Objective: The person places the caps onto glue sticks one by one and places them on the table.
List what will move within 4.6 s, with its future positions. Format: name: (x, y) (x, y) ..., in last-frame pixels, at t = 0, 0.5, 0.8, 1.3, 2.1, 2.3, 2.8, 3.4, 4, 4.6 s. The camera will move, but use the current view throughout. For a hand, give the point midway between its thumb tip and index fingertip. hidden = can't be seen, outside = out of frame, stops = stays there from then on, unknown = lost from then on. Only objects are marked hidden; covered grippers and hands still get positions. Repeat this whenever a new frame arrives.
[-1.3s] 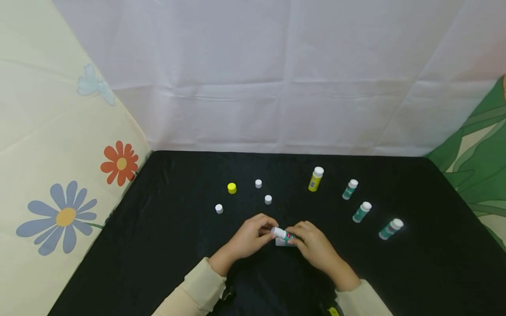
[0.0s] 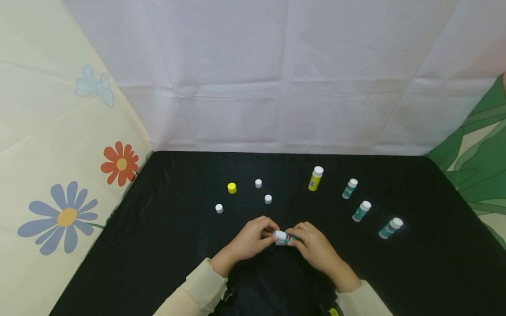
white glue stick cap: (280, 235) (280, 236) (280, 234) (278, 233) (279, 226) (279, 225) (279, 224) stops
green and white glue stick: (291, 239) (291, 239) (290, 237) (289, 234) (290, 228) (292, 228) (292, 227) stops
left hand: (289, 236) (289, 237) (288, 236) (287, 233) (277, 228) (274, 227) (265, 223) (258, 219) (254, 216) (249, 215)
right hand: (298, 239) (297, 240) (297, 238) (296, 234) (296, 228) (298, 227) (298, 225) stops

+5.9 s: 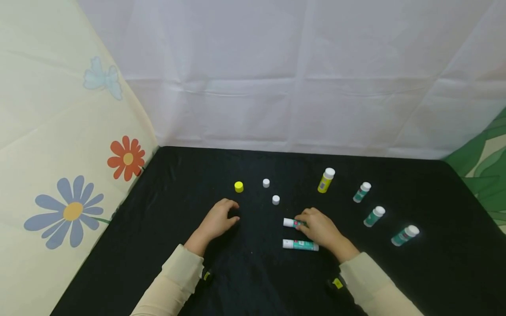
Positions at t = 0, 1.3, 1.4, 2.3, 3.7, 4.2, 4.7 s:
left hand: (250, 214) (245, 212) (245, 212) (239, 209) (239, 214) stops
right hand: (307, 224) (310, 222) (311, 222) (321, 224) (334, 229) (342, 229) (349, 230)

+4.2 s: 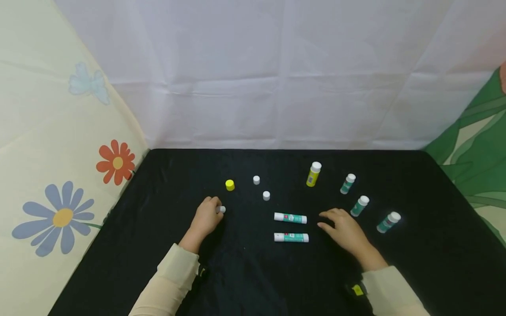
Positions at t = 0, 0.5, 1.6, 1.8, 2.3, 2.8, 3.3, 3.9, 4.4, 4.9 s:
white glue stick cap: (221, 209) (222, 209) (226, 211) (227, 211) (228, 212) (228, 213) (230, 213) (233, 213) stops
left hand: (232, 211) (233, 210) (235, 212) (236, 212) (237, 214) (237, 214) (240, 214) (242, 214) stops
right hand: (330, 220) (337, 220) (351, 220) (355, 221) (364, 220) (374, 219) (381, 219) (393, 221) (401, 224) (403, 225)

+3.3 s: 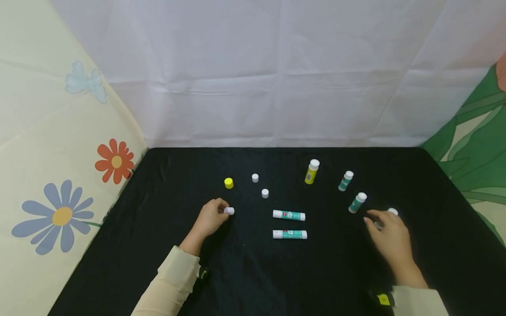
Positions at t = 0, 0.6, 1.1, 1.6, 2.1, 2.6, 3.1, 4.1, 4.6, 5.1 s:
white glue stick cap: (229, 211) (232, 211) (235, 210) (234, 210) (235, 210) (235, 210) (236, 210) (239, 212) stops
left hand: (239, 212) (241, 212) (243, 212) (243, 211) (244, 212) (244, 212) (245, 212) (248, 213) stops
right hand: (379, 216) (390, 217) (398, 220) (400, 221) (405, 223) (406, 222) (402, 220) (398, 219) stops

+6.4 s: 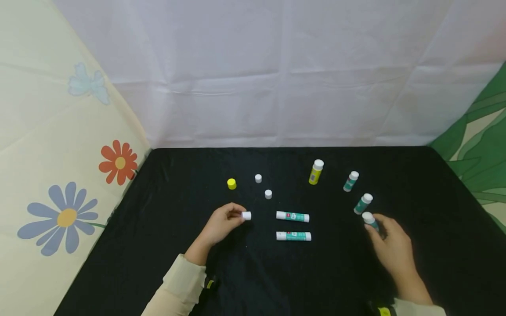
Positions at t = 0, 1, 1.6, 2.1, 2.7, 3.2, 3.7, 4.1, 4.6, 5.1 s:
white glue stick cap: (247, 215) (249, 218) (251, 220) (252, 222) (253, 221) (255, 223) (257, 224) (258, 225) (259, 226) (261, 227)
green and white glue stick: (372, 224) (361, 225) (359, 226) (354, 226) (349, 226) (345, 227) (342, 227) (340, 228) (337, 228) (334, 229)
left hand: (255, 217) (257, 219) (259, 221) (261, 222) (262, 223) (264, 225) (265, 225) (266, 226) stops
right hand: (382, 222) (369, 224) (367, 225) (362, 225) (356, 226) (352, 226) (349, 227) (348, 227) (344, 228) (341, 229)

